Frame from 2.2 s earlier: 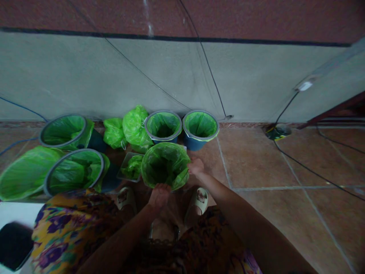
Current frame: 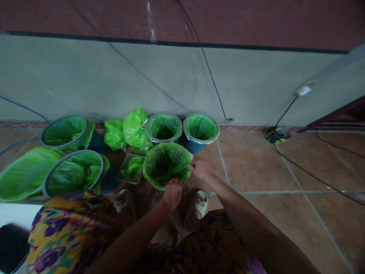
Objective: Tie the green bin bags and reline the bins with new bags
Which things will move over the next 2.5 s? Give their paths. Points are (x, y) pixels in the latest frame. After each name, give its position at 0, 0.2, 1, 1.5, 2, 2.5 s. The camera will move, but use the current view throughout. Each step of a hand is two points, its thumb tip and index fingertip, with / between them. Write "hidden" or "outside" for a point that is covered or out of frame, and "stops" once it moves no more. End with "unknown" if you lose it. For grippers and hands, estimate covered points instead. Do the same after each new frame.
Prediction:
green liner of the mauve bin: (167, 165) (167, 166) (161, 170) (161, 171) (161, 171) (169, 166)
left hand: (180, 188)/(181, 187) (180, 189)/(180, 188) (159, 200)/(164, 190) (165, 191)/(168, 188) (166, 191)/(168, 185) (159, 191)/(164, 192)
right hand: (189, 167)/(192, 169) (189, 165)/(191, 167) (184, 181)/(177, 179) (181, 181)/(177, 181) (180, 180)/(175, 182) (180, 193)/(174, 190)

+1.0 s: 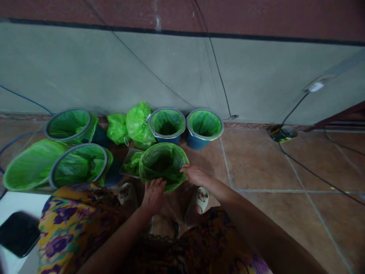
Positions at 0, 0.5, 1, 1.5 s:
green liner of the mauve bin: (164, 165) (164, 166) (163, 166) (171, 161)
left hand: (162, 194)/(167, 185) (167, 186)/(170, 183) (169, 186)/(171, 180) (162, 185)/(166, 186)
right hand: (186, 176)/(179, 174) (184, 176)/(179, 177) (182, 175)/(178, 177) (182, 188)/(176, 185)

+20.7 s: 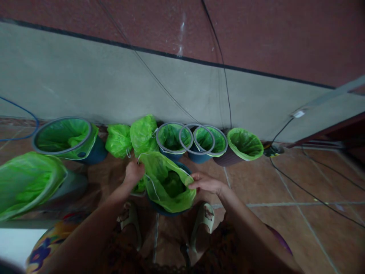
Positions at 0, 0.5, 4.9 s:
green drawstring bin bag: (169, 183) (170, 182) (175, 177)
left hand: (140, 164)/(142, 164) (158, 177)/(156, 178) (149, 161)/(149, 165)
right hand: (189, 189)/(188, 188) (182, 187)/(183, 178) unknown

